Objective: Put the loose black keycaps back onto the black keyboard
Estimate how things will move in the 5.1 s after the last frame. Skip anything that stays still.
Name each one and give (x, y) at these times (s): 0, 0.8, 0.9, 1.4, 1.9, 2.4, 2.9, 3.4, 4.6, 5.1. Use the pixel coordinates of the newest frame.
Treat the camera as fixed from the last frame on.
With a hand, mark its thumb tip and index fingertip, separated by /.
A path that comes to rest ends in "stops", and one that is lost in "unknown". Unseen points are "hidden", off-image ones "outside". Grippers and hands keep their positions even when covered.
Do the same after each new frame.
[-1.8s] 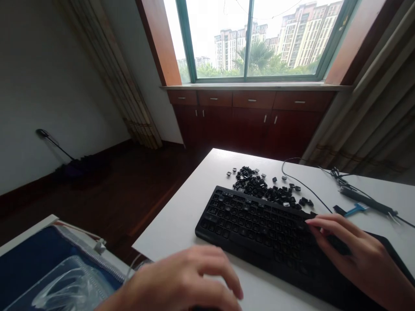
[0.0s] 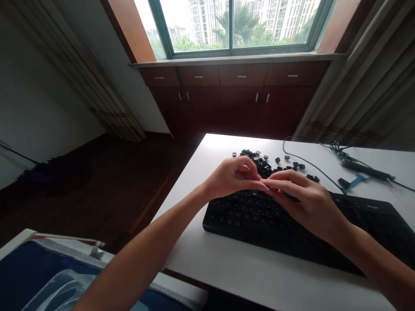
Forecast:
small black keycap: (265, 183) (267, 194) (266, 195) (281, 198) (280, 208) (279, 210) (279, 211) (250, 201) (242, 174) hidden
left hand: (264, 193)/(256, 179) (247, 238)/(246, 208) (249, 237)/(247, 207) (245, 231)/(242, 204) (248, 231)/(247, 207) (258, 233)/(252, 202) (249, 186)/(246, 172) (239, 179)/(239, 179) (234, 172)/(235, 171) (221, 162)/(223, 160)
right hand: (273, 194)/(262, 184) (276, 202)/(268, 198) (276, 203)/(267, 199) (292, 206)/(281, 197) (291, 217)/(282, 207) (288, 217)/(281, 208) (287, 218)/(280, 209) (256, 206)/(251, 203) (246, 174)/(242, 176) (231, 175)/(230, 168)

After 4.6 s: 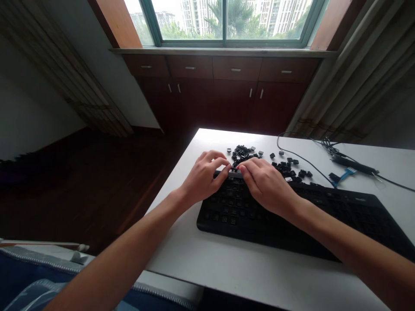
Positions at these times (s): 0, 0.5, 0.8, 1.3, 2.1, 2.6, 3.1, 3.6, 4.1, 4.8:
small black keycap: (229, 151) (229, 151) (229, 151) (229, 150) (270, 192) (272, 198) (250, 211) (235, 207) (236, 206) (232, 209)
left hand: (229, 169)/(230, 168) (215, 158)/(217, 156) (220, 152)/(222, 151) (230, 153)/(233, 150) (263, 199)/(261, 189) (274, 209)/(268, 197) (232, 152)/(228, 157) (231, 155)/(226, 162) stops
right hand: (242, 171)/(238, 172) (226, 172)/(225, 164) (226, 172)/(225, 166) (279, 183)/(275, 174) (278, 204)/(274, 190) (274, 203)/(273, 195) (254, 217)/(251, 211) (237, 209)/(237, 209) (237, 206)/(239, 209) (239, 216)/(231, 211)

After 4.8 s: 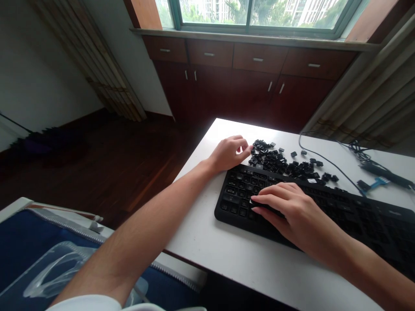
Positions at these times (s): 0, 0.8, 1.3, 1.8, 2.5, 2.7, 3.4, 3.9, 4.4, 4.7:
small black keycap: (252, 202) (252, 207) (252, 206) (253, 208) (253, 205) (253, 204) (259, 207) (283, 182) (271, 193) (270, 194)
right hand: (261, 210)/(251, 204) (261, 216)/(256, 219) (262, 211)/(255, 208) (260, 210)/(254, 210) (261, 211)/(254, 201) (261, 211)/(252, 200) (266, 214)/(261, 204) (293, 183)/(277, 172) (274, 204)/(269, 189) (271, 205)/(270, 193)

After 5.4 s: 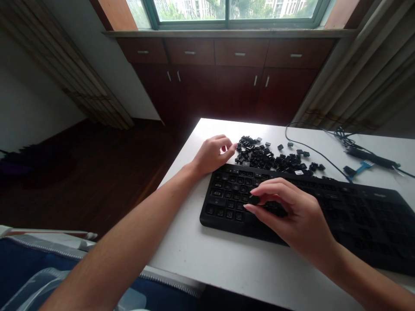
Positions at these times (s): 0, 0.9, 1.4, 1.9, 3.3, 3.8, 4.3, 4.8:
small black keycap: (254, 200) (254, 203) (253, 199) (265, 180) (242, 202) (244, 205) hidden hidden
left hand: (236, 147)/(231, 153) (237, 146)/(232, 153) (237, 146)/(231, 153) (237, 146)/(232, 152) (241, 205)/(239, 187) (243, 207)/(240, 182) (243, 210)/(251, 168) (246, 209)/(257, 163)
right hand: (253, 209)/(254, 197) (254, 209)/(255, 200) (254, 208)/(251, 198) (268, 187)/(266, 174) (245, 211)/(245, 195) (249, 211)/(245, 200) (272, 208)/(270, 191) (288, 213)/(283, 202)

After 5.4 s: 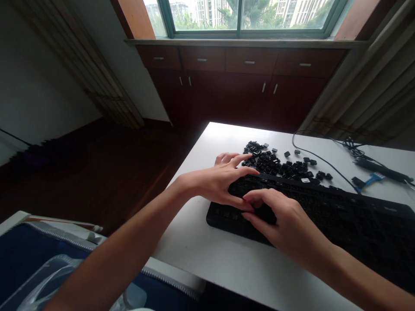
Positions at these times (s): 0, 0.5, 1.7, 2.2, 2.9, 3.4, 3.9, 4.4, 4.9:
left hand: (246, 210)/(261, 177) (243, 171)/(245, 166) (227, 147)/(229, 146) (231, 149)/(231, 148) (251, 147)/(250, 146) (242, 151)/(248, 145) (246, 152)/(253, 151) (246, 152)/(252, 149) (247, 153)/(249, 154)
right hand: (250, 214)/(246, 206) (250, 215)/(247, 204) (225, 178)/(228, 180) (224, 180)/(225, 179) (317, 164)/(318, 169) (308, 166)/(309, 171) (309, 165)/(307, 169) (310, 166)/(308, 171) (310, 167)/(309, 173)

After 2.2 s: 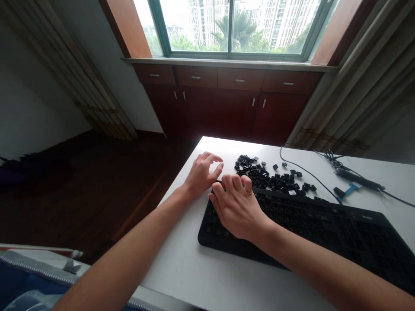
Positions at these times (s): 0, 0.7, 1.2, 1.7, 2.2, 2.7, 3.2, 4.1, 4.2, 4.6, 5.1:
left hand: (223, 165)/(223, 163) (241, 163)/(241, 162) (234, 166)/(239, 160) (237, 167)/(244, 166) (238, 166)/(244, 163) (238, 168)/(240, 168) stops
right hand: (216, 196)/(217, 196) (301, 178)/(303, 182) (294, 179)/(296, 184) (295, 179)/(294, 182) (296, 179)/(296, 184) (296, 181)/(296, 186) (306, 174)/(305, 181) (322, 165)/(317, 170) (320, 165)/(316, 171) (315, 169)/(313, 174) (311, 171)/(310, 177)

